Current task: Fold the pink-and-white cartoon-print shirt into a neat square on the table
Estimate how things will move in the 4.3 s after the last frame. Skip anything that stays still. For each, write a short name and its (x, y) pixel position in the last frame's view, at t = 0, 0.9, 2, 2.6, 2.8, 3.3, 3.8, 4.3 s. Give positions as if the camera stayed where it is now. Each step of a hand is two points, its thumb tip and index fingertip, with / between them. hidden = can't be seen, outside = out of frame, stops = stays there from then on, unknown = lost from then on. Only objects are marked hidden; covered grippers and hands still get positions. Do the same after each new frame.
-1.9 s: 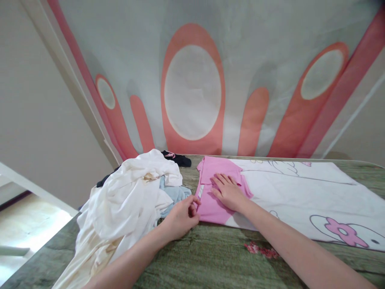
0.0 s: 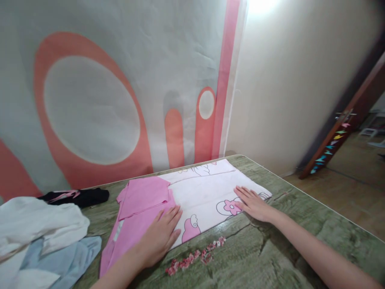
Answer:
pink-and-white cartoon-print shirt: (189, 205) (188, 203) (194, 205) (198, 203) (195, 203) stops
left hand: (180, 229)/(184, 212) (179, 231)/(183, 213) (165, 209)/(167, 195) (162, 191)/(159, 183) (161, 191)/(159, 183) unknown
right hand: (237, 202)/(235, 189) (270, 191)/(272, 194) (231, 183)/(235, 175) (162, 183)/(165, 176) (173, 181)/(175, 173) (214, 166)/(217, 162) (226, 166)/(231, 163) (189, 183)/(191, 172)

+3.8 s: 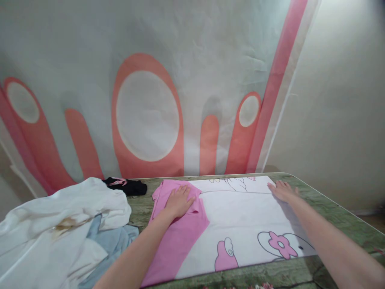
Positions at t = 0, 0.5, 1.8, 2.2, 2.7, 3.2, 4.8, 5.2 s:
pink-and-white cartoon-print shirt: (229, 223) (229, 223) (217, 224) stops
left hand: (193, 198)/(191, 188) (156, 201)/(159, 188) (158, 197)/(154, 190) (159, 198)/(155, 189) (158, 188)/(156, 197) (152, 193)/(152, 195) (182, 195)/(183, 193) (175, 189)/(180, 187)
right hand: (268, 184)/(275, 181) (223, 195)/(225, 183) (158, 186)/(161, 183) (162, 183)/(163, 183) (163, 179)/(163, 181) (159, 190)/(159, 189) (182, 153)/(181, 155) (178, 160)/(179, 162)

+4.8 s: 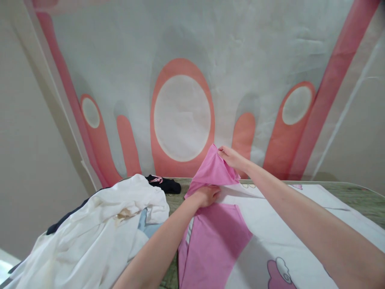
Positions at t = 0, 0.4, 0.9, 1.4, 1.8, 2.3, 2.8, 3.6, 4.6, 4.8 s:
left hand: (219, 196)/(220, 194) (210, 188)/(216, 186) (201, 178)/(201, 175) (197, 182)/(200, 182) (195, 179)/(194, 179) (198, 181)/(197, 179) (197, 185)/(197, 178) (196, 184)/(196, 178) (196, 221)/(198, 222) (196, 217)/(197, 219)
right hand: (219, 152)/(218, 154) (218, 158)/(218, 161) (215, 166)/(215, 169) (214, 173)/(212, 175) (222, 199)/(220, 199) (232, 209)/(231, 202) (230, 218)/(229, 212) (242, 222)/(234, 218) (245, 219)/(239, 217) (246, 216)/(239, 213)

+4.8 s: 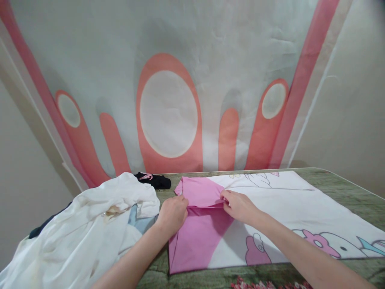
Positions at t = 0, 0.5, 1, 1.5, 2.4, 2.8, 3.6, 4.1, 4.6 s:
left hand: (184, 208)/(185, 210) (200, 209)/(199, 203) (224, 187)/(224, 181) (223, 189)/(225, 182) (223, 189)/(224, 183) (223, 189)/(224, 183) (223, 189)/(226, 183) stops
right hand: (228, 202)/(223, 201) (238, 191)/(237, 194) (236, 184)/(236, 187) (232, 183)/(233, 186) (232, 185)/(233, 187) (234, 185)/(234, 186) (232, 184)/(233, 185) (232, 185)/(232, 185) (235, 188)/(233, 188)

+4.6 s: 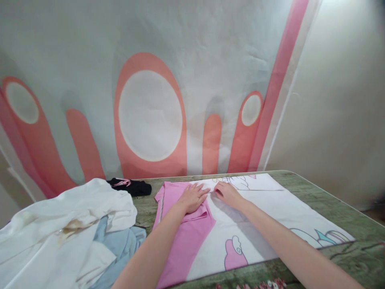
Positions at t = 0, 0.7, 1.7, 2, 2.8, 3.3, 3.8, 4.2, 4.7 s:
left hand: (207, 195)/(211, 189) (208, 197)/(209, 189) (206, 232)/(202, 211) (207, 233)/(203, 212) unknown
right hand: (217, 193)/(216, 193) (258, 194)/(257, 186) (269, 214)/(263, 200) (292, 209)/(291, 198) (325, 209)/(328, 212) unknown

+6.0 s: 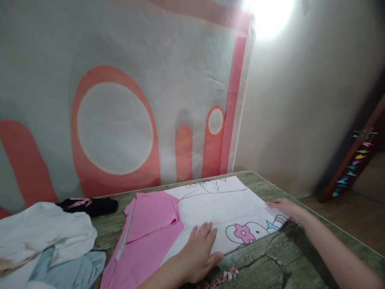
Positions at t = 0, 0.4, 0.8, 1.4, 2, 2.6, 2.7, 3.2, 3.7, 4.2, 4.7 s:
left hand: (225, 257)/(219, 231) (233, 260)/(230, 234) (233, 261)/(230, 235) (232, 265)/(229, 238) (237, 275)/(233, 244) (213, 286)/(214, 250) (195, 270)/(197, 240) (168, 255)/(167, 231) unknown
right hand: (265, 203)/(268, 208) (256, 197)/(262, 202) (261, 204)/(262, 208) (251, 194)/(256, 199) (264, 206)/(265, 210) (276, 207)/(278, 211) (274, 204)/(275, 205) (221, 202)/(223, 191) (242, 196)/(245, 192) (269, 209)/(275, 212) (273, 213)/(271, 206)

